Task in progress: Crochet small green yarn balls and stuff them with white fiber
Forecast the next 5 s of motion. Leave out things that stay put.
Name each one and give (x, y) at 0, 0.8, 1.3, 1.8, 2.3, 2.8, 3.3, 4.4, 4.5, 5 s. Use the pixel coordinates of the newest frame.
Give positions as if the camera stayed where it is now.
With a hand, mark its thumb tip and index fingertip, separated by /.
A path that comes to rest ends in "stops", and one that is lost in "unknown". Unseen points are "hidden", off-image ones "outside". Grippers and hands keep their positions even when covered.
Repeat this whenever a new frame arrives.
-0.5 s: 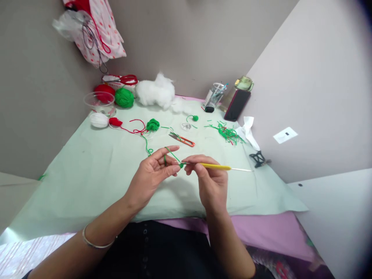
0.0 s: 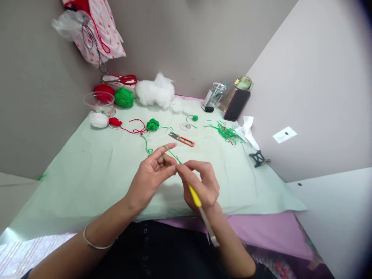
yellow-handled crochet hook: (196, 199) (218, 171) (214, 158) (216, 180) (191, 192) (215, 163) (197, 192) (213, 166) (214, 162) (192, 195)
small green yarn ball: (151, 157) (151, 157) hidden hidden hidden hidden hidden (170, 180) stops
left hand: (181, 165)/(177, 144) (178, 160)/(183, 152) (181, 163)/(185, 152) (180, 161)/(183, 153) (180, 161)/(184, 152) (183, 163)/(186, 152) (181, 162)/(183, 151) (183, 164)/(184, 153) (182, 165)/(184, 153) (182, 162)/(183, 149)
right hand: (183, 175)/(175, 168) (195, 164)/(188, 161) (201, 157)/(193, 161) (193, 167)/(184, 163) (183, 171)/(175, 164) (196, 160)/(189, 159) (185, 171)/(176, 167) (194, 162)/(188, 161) (199, 159)/(192, 160) (184, 172)/(175, 168)

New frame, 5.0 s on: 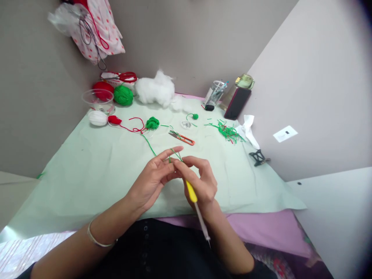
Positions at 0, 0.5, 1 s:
yellow-handled crochet hook: (192, 194) (216, 165) (189, 194)
right hand: (185, 171)/(175, 167) (195, 161)/(187, 159) (184, 172)/(174, 168)

